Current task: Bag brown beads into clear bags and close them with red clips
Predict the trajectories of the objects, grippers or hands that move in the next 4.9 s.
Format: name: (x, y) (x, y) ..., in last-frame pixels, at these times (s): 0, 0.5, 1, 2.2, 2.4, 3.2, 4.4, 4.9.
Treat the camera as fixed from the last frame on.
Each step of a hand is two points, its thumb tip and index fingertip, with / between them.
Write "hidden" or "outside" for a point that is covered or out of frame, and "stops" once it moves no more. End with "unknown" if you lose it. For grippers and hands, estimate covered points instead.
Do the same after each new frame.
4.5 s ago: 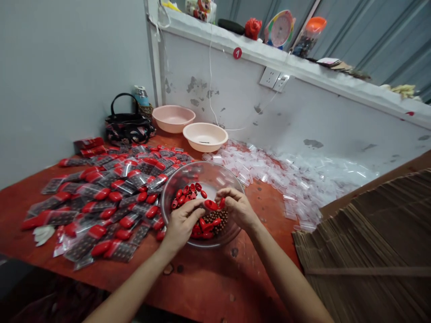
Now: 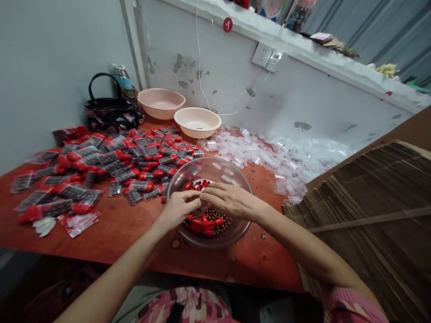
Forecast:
small clear bead bag: (203, 197) (219, 197) (199, 204) (195, 187) (200, 186) (200, 185) (203, 193) (204, 192)
left hand: (207, 199)/(211, 193) (185, 213)/(160, 194) (172, 193)/(160, 174) (197, 194)/(200, 186) (202, 195)/(205, 187) (201, 188)/(199, 183) (203, 194)/(206, 183) (202, 194)/(204, 184)
right hand: (212, 203)/(200, 199) (223, 197)/(225, 198) (201, 218)/(194, 205) (214, 192)/(209, 177) (221, 186)/(218, 179) (221, 191)/(221, 188) (219, 196)/(203, 186) (223, 196)/(209, 186)

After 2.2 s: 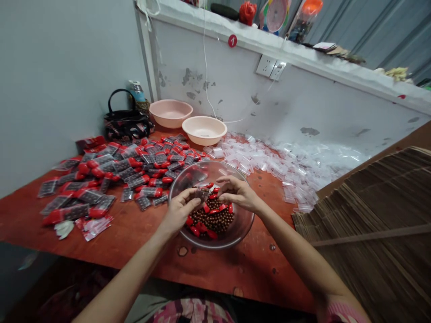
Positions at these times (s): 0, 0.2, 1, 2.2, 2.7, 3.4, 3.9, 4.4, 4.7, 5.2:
small clear bead bag: (203, 194) (207, 193) (207, 192) (210, 200) (211, 198) (212, 200) (209, 196) (212, 199) (207, 195) (208, 196)
right hand: (221, 199)/(216, 184) (227, 193)/(224, 186) (228, 197)/(227, 195) (226, 203)/(210, 193) (230, 203)/(216, 193) (231, 203)/(217, 194) (234, 204)/(223, 199) (227, 205)/(212, 194) (232, 203)/(221, 198) (226, 202)/(211, 190)

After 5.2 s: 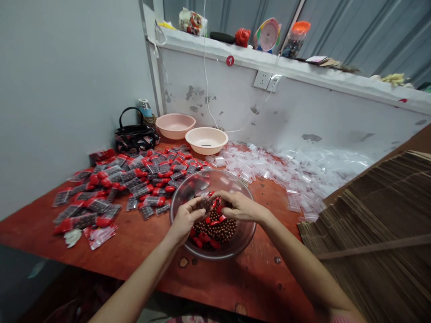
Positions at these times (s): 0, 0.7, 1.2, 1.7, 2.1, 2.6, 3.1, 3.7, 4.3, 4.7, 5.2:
red plastic clip: hidden hidden (231, 189) (231, 188) (230, 190) (227, 189) (225, 192) (225, 191) (224, 192) stops
left hand: (208, 208)/(208, 197) (206, 206)/(206, 194) (208, 203)/(208, 197) (211, 202)/(209, 196) (213, 205)/(211, 198) (214, 206)/(214, 199) (203, 198)/(208, 191) (210, 202)/(212, 192) (208, 210)/(210, 194) (211, 206)/(212, 193) (208, 204)/(210, 193)
right hand: (225, 211)/(211, 199) (226, 208)/(213, 193) (231, 185)/(230, 180) (232, 180)/(228, 181) (229, 182)/(224, 181) (226, 187)/(224, 186) (226, 192)/(223, 187) (226, 191)/(223, 186) (209, 206)/(207, 204) (213, 217)/(211, 215) (215, 196)/(212, 194)

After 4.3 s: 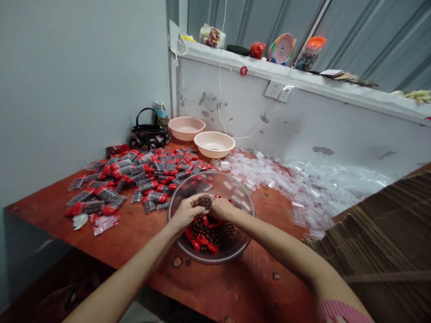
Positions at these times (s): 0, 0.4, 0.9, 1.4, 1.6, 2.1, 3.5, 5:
red plastic clip: (225, 194) (223, 194) (221, 194) (225, 192) (217, 197) (210, 204) (216, 198) (215, 203)
right hand: (209, 208)/(208, 206) (212, 219)/(210, 218) (216, 197)/(212, 195) (224, 191)/(216, 186) (219, 199)/(213, 190) (211, 209)/(208, 200) (226, 205)/(224, 193) (219, 201)/(213, 197)

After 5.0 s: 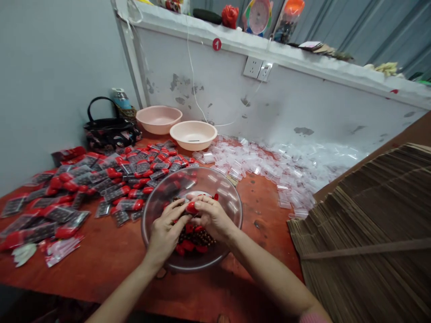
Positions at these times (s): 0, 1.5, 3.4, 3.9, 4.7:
small clear bead bag: hidden (239, 194) (183, 197) (172, 218) (184, 214)
right hand: (197, 204)/(191, 200) (236, 197)/(236, 193) (184, 196)/(186, 196) (173, 227)/(166, 215) (191, 224)/(187, 212)

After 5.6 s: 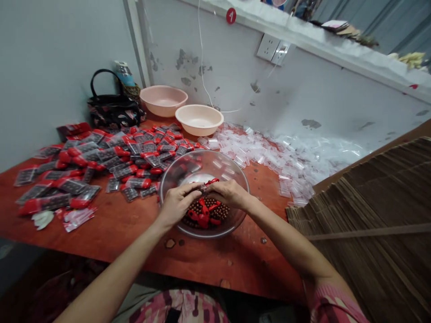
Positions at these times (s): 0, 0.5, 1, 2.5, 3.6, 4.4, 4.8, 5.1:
small clear bead bag: (204, 188) (194, 185) (194, 185) (195, 190) (194, 192) hidden hidden hidden
red plastic clip: hidden hidden (215, 187) (201, 187) (200, 189) hidden hidden hidden
small clear bead bag: hidden hidden hidden hidden hidden (241, 165) (246, 163) (251, 161)
left hand: (201, 192)/(204, 184) (195, 186)/(195, 177) (194, 186)/(196, 178) (194, 192)/(199, 184) (194, 192)/(201, 184) unknown
right hand: (210, 197)/(207, 194) (224, 186)/(224, 185) (221, 190)/(220, 186) (205, 194)/(199, 187) (200, 188)/(192, 189) (238, 170)/(237, 168) (228, 176)/(226, 169) (246, 168)/(249, 157)

